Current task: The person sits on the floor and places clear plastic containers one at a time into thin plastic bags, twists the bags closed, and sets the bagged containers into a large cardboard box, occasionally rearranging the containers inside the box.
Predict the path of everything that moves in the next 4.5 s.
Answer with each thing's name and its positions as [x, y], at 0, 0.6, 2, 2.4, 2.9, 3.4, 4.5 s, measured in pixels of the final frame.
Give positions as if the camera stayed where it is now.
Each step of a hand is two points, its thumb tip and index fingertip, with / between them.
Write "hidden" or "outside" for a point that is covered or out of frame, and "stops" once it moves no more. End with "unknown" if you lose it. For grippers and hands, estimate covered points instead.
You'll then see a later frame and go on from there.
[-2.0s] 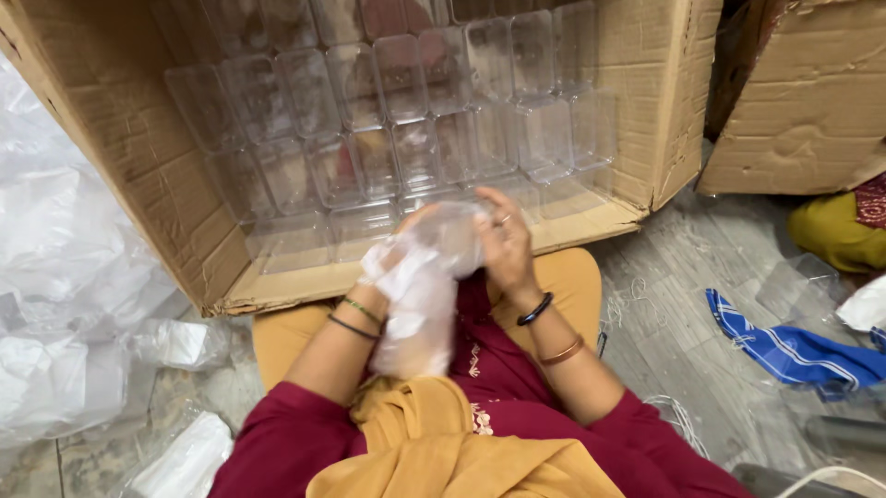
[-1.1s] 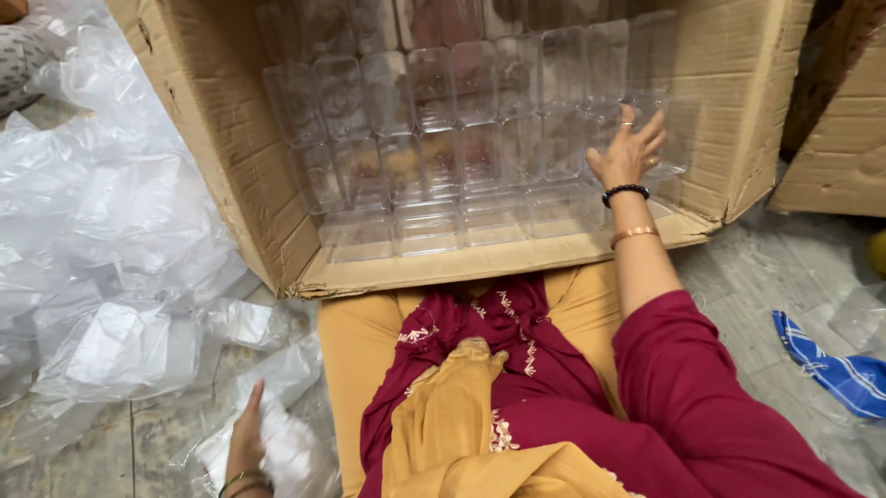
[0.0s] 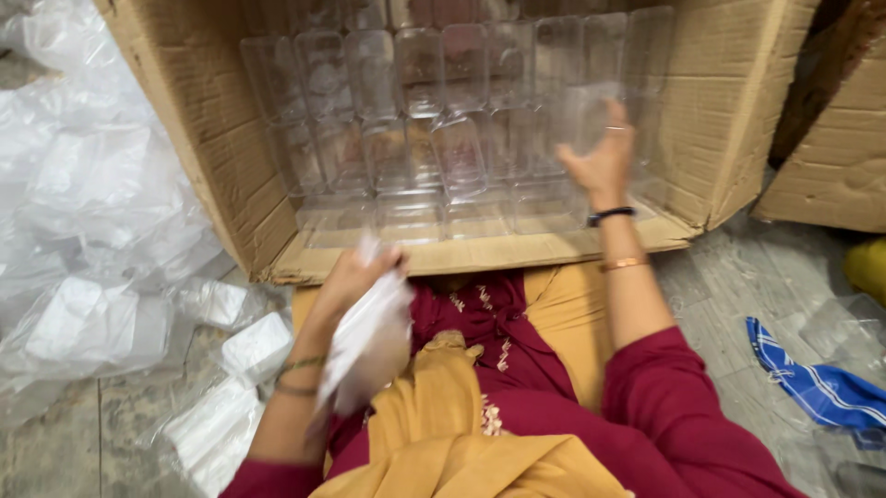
bunch of thin plastic bags: [363, 339] [391, 316] [398, 329] [361, 305] [368, 324] [281, 485] [262, 421]
clear plastic container: [461, 152] [461, 152] [461, 152] [461, 152] [383, 230] [372, 373] [219, 304]
thin plastic bag: hidden [419, 265] [422, 287] [425, 203] [347, 218] [380, 368] [219, 304]
clear plastic container: [592, 127] [493, 155] stops
left hand: [395, 253]/[402, 260] [401, 203]/[397, 181] [417, 224]/[425, 237] [380, 186]/[402, 201] [336, 217]/[364, 227] [303, 401]/[334, 414] [255, 323]/[245, 303]
right hand: [560, 144]/[610, 92] [428, 227]/[428, 212] [448, 214]/[446, 222] [468, 194]/[468, 189] [408, 212]/[398, 215] [312, 341]/[318, 351] [294, 309]/[288, 305]

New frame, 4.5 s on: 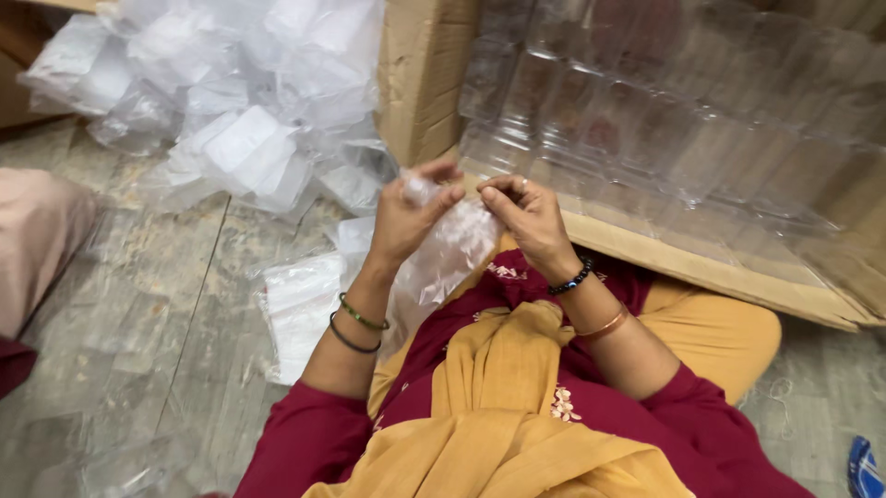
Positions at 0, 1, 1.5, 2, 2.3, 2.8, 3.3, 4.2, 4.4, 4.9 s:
bunch of thin plastic bags: [422, 277] [517, 274] [643, 198] [430, 318] [370, 351] [323, 246] [365, 307] [366, 265] [364, 265] [363, 251]
clear plastic container: [626, 131] [626, 131] [697, 139] [463, 265] [454, 304] [332, 172] [325, 165] [317, 142] [316, 128] [314, 134]
thin plastic bag: [460, 242] [611, 246] [724, 130] [466, 260] [448, 302] [326, 171] [325, 165] [321, 147] [321, 138] [315, 142]
left hand: [457, 186]/[451, 165] [583, 191]/[590, 205] [718, 78]/[696, 107] [442, 245]/[450, 245] [405, 283]/[422, 271] [292, 144]/[292, 174] [370, 241]/[403, 250] [336, 197]/[344, 188] [345, 198]/[353, 187] [132, 199]/[139, 181]
right hand: [488, 191]/[479, 186] [671, 219]/[666, 211] [762, 110]/[750, 110] [483, 251]/[474, 244] [432, 241]/[434, 243] [380, 248]/[382, 218] [346, 102]/[371, 121] [305, 144]/[345, 133] [329, 149]/[365, 143] [359, 119]/[351, 137]

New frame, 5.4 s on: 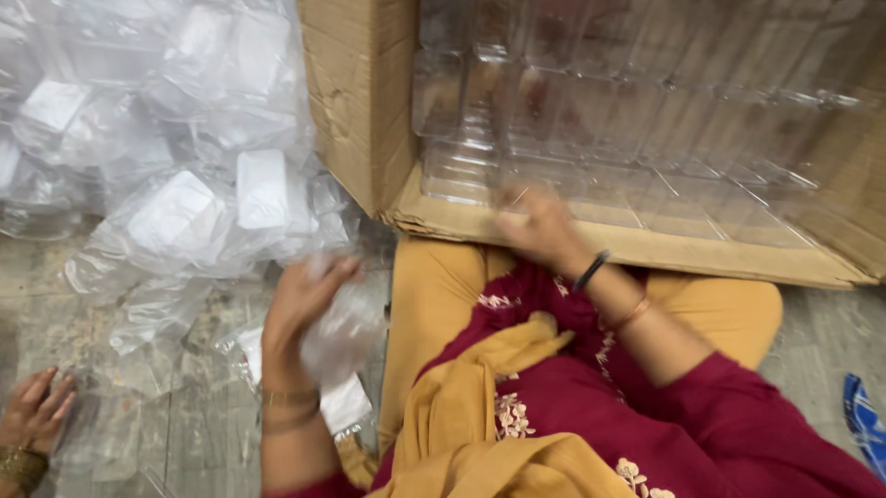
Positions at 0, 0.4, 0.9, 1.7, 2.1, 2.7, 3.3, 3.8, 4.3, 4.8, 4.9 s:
bunch of thin plastic bags: [343, 332] [376, 178] [377, 178] [441, 271] [455, 265] stops
clear plastic container: [460, 173] [476, 188] [483, 194] [464, 185] [488, 175] [496, 181] [503, 178] [495, 176] [500, 181] stops
clear plastic container: hidden [550, 193] [555, 198] [550, 196] [550, 173] [546, 189] stops
clear plastic container: hidden hidden hidden [656, 222] [656, 222] [627, 209] [623, 195] [587, 195] stops
clear plastic container: hidden hidden hidden hidden hidden [724, 224] [724, 224] [705, 215] [699, 223] [648, 211] [693, 213]
left hand: [345, 268]/[350, 271] [494, 210]/[474, 167] [501, 220]/[480, 171] [477, 164]/[446, 187] [510, 160]/[477, 183] [513, 175]/[487, 187] [515, 175]/[485, 189] [506, 170]/[487, 184] [514, 179]/[476, 201] stops
right hand: [496, 220]/[501, 202] [527, 225]/[550, 156] [549, 230]/[559, 167] [552, 234]/[560, 174] [540, 174]/[567, 143] [604, 243]/[627, 168] [619, 199]/[651, 165] [661, 217]/[705, 165] [687, 256]/[714, 195] [669, 189]/[698, 178] [777, 175]/[839, 179]

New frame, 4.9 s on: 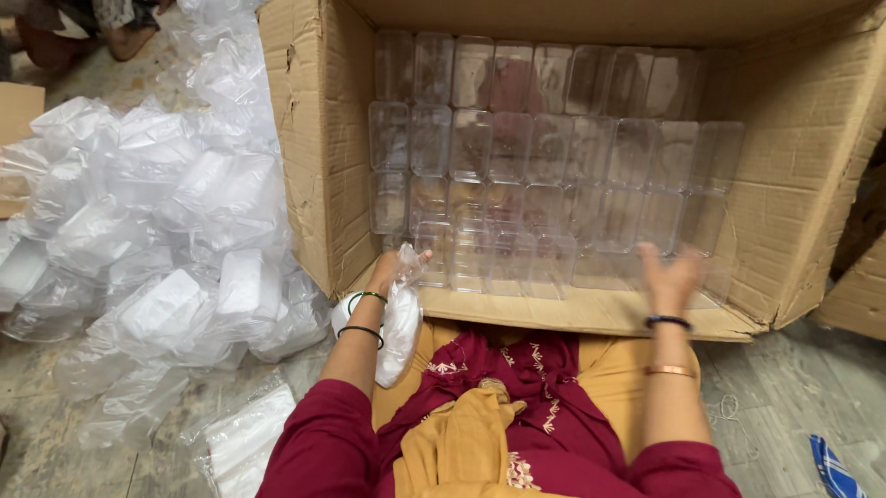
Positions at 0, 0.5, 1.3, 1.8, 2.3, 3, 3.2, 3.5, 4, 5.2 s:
bunch of thin plastic bags: [397, 329] [390, 325] [395, 326] [422, 328] [433, 376] [425, 418] [433, 404] [408, 423] [436, 308] outside
clear plastic container: [431, 255] [427, 251] [427, 249] [464, 255] [461, 256] [461, 256] [461, 256] [461, 256] [449, 214] [350, 380]
thin plastic bag: hidden hidden hidden hidden [458, 340] [454, 378] [460, 366] [458, 361] [446, 203] [350, 380]
clear plastic container: [678, 277] [672, 272] [595, 264] [634, 268] stops
left hand: [440, 248]/[417, 270] [438, 247]/[413, 268] [444, 246]/[422, 264] [456, 236]/[433, 235] [458, 292]/[448, 270] [447, 339]/[448, 344] [448, 316]/[436, 343] [422, 331]/[439, 335] [444, 219]/[451, 210] [269, 373]/[297, 380]
right hand: [635, 231]/[688, 232] [667, 248]/[756, 279] [582, 249]/[614, 230] [614, 250]/[666, 237] [474, 293]/[465, 287] [485, 323]/[477, 326] [484, 319]/[480, 325] [493, 303]/[494, 313] [473, 213]/[477, 215] [350, 368]/[343, 357]

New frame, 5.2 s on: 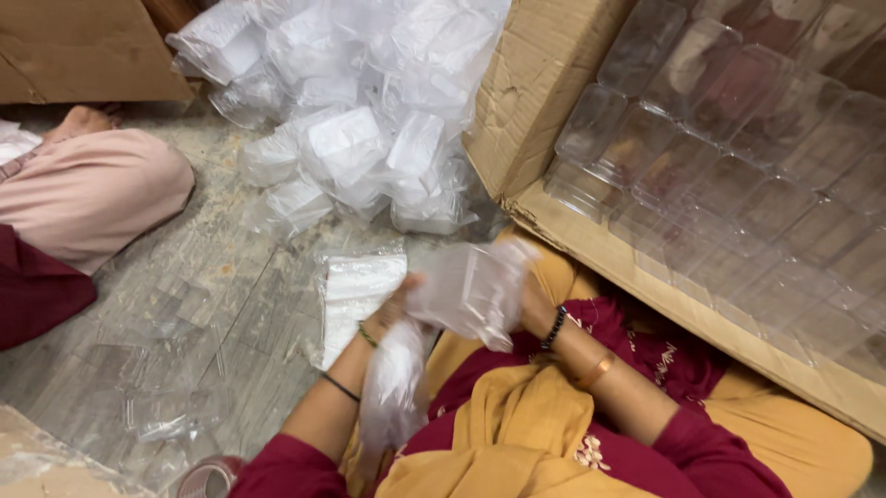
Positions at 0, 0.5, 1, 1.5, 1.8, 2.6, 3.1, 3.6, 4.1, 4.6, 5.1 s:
bunch of thin plastic bags: [393, 387] [343, 175] [494, 267] [532, 337] [539, 353] [610, 284] [466, 352] [406, 369] [343, 210] [476, 235] [546, 313]
clear plastic container: [471, 290] [334, 73] [354, 95] [354, 95] [354, 95] [354, 95] [354, 95] hidden hidden hidden hidden
thin plastic bag: [471, 290] [334, 73] [354, 95] [354, 95] [354, 95] [354, 95] [354, 95] hidden hidden hidden hidden
clear plastic container: [720, 263] [720, 263] [720, 263] [720, 263] [720, 263] [674, 232] [536, 276] [512, 351] [355, 98] hidden hidden
thin plastic bag: hidden hidden [491, 230] [562, 302] [584, 315] [671, 224] [518, 249] [512, 348] [355, 101] hidden hidden
thin plastic bag: hidden hidden hidden hidden hidden hidden hidden hidden hidden [476, 285] [539, 325]
left hand: [406, 248]/[424, 266] [329, 57]/[319, 84] [448, 167]/[471, 151] [575, 255]/[570, 262] [595, 272]/[584, 280] [693, 218]/[696, 218] [510, 256]/[520, 256] [492, 312]/[498, 323] [338, 93]/[315, 124] [493, 177]/[497, 171] [598, 245]/[600, 224]
right hand: [479, 281]/[476, 267] [537, 279]/[541, 273] [484, 246]/[481, 222] [578, 298]/[607, 258] [631, 267]/[621, 273] [723, 224]/[727, 226] [580, 289]/[566, 298] [510, 281]/[515, 282] [521, 272]/[528, 251] [513, 225]/[511, 211] [603, 252]/[595, 245]

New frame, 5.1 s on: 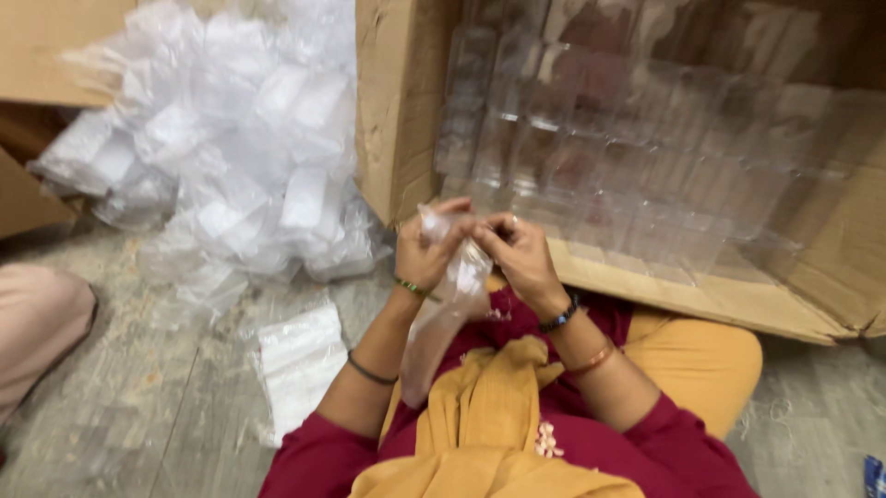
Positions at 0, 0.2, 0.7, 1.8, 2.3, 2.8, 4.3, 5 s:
bunch of thin plastic bags: [446, 297] [456, 301] [487, 309] [494, 325] [472, 326] [549, 271] [293, 266] [443, 254]
clear plastic container: [608, 224] [608, 224] [608, 224] [608, 224] [608, 224] [589, 215] [289, 180] hidden
thin plastic bag: [446, 311] [461, 315] [489, 327] [510, 298] [540, 285] [577, 204] [292, 180] hidden
left hand: [467, 225]/[466, 208] [487, 235]/[487, 234] [515, 246]/[507, 271] [525, 250]/[519, 267] [504, 235]/[511, 262] [593, 208]/[593, 208] [277, 158]/[258, 197] [431, 180]/[436, 171]
right hand: [479, 231]/[473, 228] [509, 234]/[502, 238] [537, 258]/[537, 256] [556, 253]/[550, 260] [588, 251]/[587, 259] [623, 195]/[630, 197] [449, 247]/[452, 236] [471, 222]/[471, 216]

